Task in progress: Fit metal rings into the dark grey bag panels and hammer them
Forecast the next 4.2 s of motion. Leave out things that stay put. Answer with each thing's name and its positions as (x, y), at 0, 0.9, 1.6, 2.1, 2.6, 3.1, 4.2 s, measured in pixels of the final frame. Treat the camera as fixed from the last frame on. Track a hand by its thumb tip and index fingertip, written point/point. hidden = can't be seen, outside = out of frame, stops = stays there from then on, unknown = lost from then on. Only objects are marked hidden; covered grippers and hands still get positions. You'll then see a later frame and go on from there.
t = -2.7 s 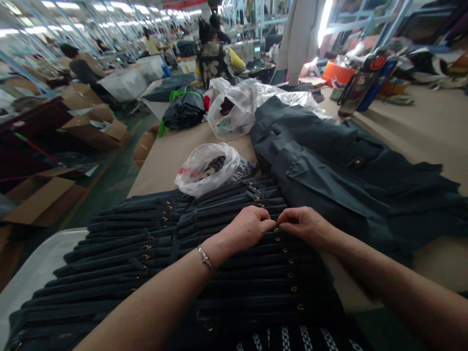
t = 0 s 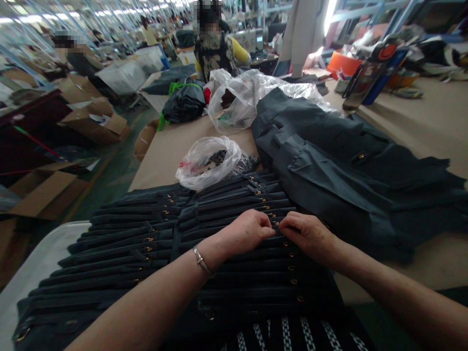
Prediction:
left hand: (273, 234)/(270, 239) (269, 227)/(263, 233) (260, 197)/(272, 224) (285, 241)/(273, 247) (282, 240)/(274, 248) (279, 242)/(271, 249) (263, 200)/(279, 226)
right hand: (282, 230)/(281, 235) (283, 227)/(282, 230) (256, 246)/(254, 248) (290, 241)/(283, 242) (292, 243)/(286, 243) (295, 242)/(291, 246) (257, 253)/(258, 253)

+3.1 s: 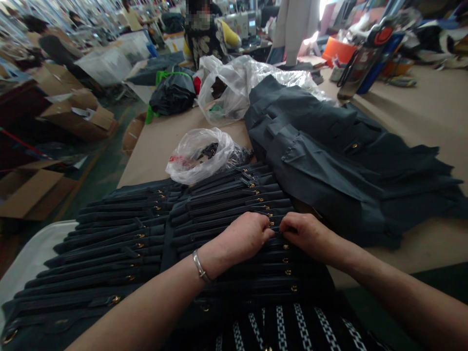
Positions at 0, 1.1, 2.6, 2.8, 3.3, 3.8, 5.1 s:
handful of dark zipper pull tabs: hidden hidden hidden hidden (248, 219) (255, 226) hidden
left hand: (273, 234)/(265, 241) (255, 191)/(272, 217) (275, 240)/(269, 247) (273, 213)/(266, 225) (252, 195)/(255, 206) (258, 199)/(259, 210) (278, 256)/(270, 268)
right hand: (288, 233)/(284, 237) (250, 245)/(250, 245) (293, 240)/(293, 245) (284, 235)/(282, 241) (254, 251)/(245, 239) (255, 249)/(248, 243) (293, 257)/(291, 264)

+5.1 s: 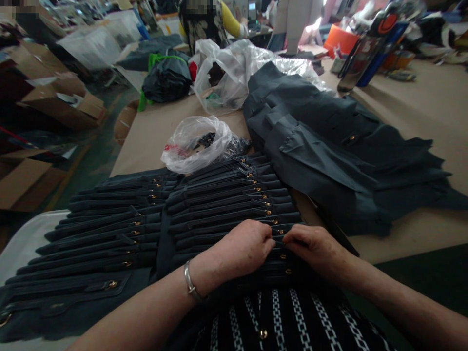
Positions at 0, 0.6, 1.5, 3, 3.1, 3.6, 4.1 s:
handful of dark zipper pull tabs: hidden hidden hidden hidden (250, 238) (255, 248) hidden
left hand: (273, 241)/(266, 253) (271, 239)/(265, 248) (260, 207)/(272, 216) (277, 227)/(270, 241) (262, 199)/(268, 220) (263, 208)/(270, 229) (284, 275)/(280, 287)
right hand: (288, 244)/(286, 250) (290, 240)/(287, 245) (256, 245)/(253, 246) (280, 254)/(273, 256) (268, 264)/(253, 261) (278, 253)/(270, 258) (298, 273)/(293, 277)

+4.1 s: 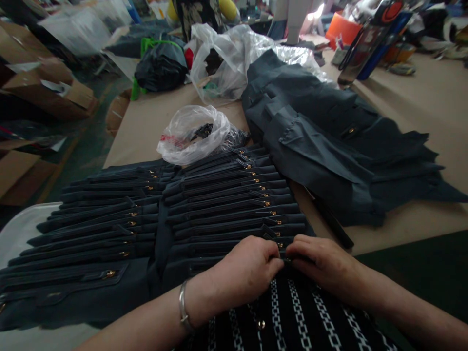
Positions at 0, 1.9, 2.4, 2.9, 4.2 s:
mallet with yellow and black head: (317, 203) hidden hidden hidden (278, 166)
left hand: (281, 263)/(277, 274) (176, 121)/(180, 115) (261, 155)/(249, 141) (246, 170)/(238, 157) (244, 177)/(241, 162)

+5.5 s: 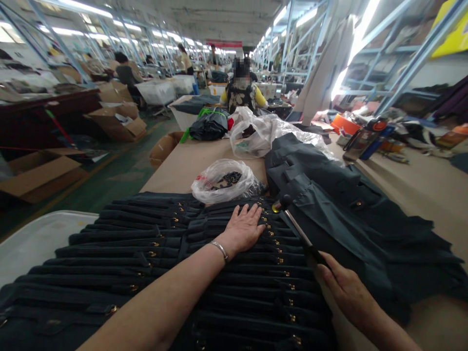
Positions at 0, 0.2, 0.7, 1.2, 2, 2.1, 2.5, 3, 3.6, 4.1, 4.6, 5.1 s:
mallet with yellow and black head: (301, 234) (293, 236) (292, 236) (304, 238) (328, 254) (321, 260) (311, 258) (321, 271) (336, 279) (334, 273) (317, 271) (330, 268)
left hand: (265, 227)/(262, 209) (268, 232)/(264, 213) (265, 236)/(263, 218) (266, 236)/(262, 218) (287, 253)/(281, 229) (286, 259)/(277, 233) (278, 261)/(269, 235) (276, 260)/(268, 235) (275, 261)/(269, 235) (273, 255)/(267, 231) (287, 259)/(280, 231) (281, 278)/(274, 249)
right hand: (320, 266)/(312, 257) (315, 263)/(308, 255) (313, 263)/(308, 253) (322, 274)/(315, 264) (347, 300)/(337, 283) (342, 304)/(331, 287) (335, 300)/(325, 284) (344, 311)/(333, 297) (364, 336)/(351, 316) (355, 327)/(342, 312) (346, 324)/(334, 309) (350, 317)/(338, 296)

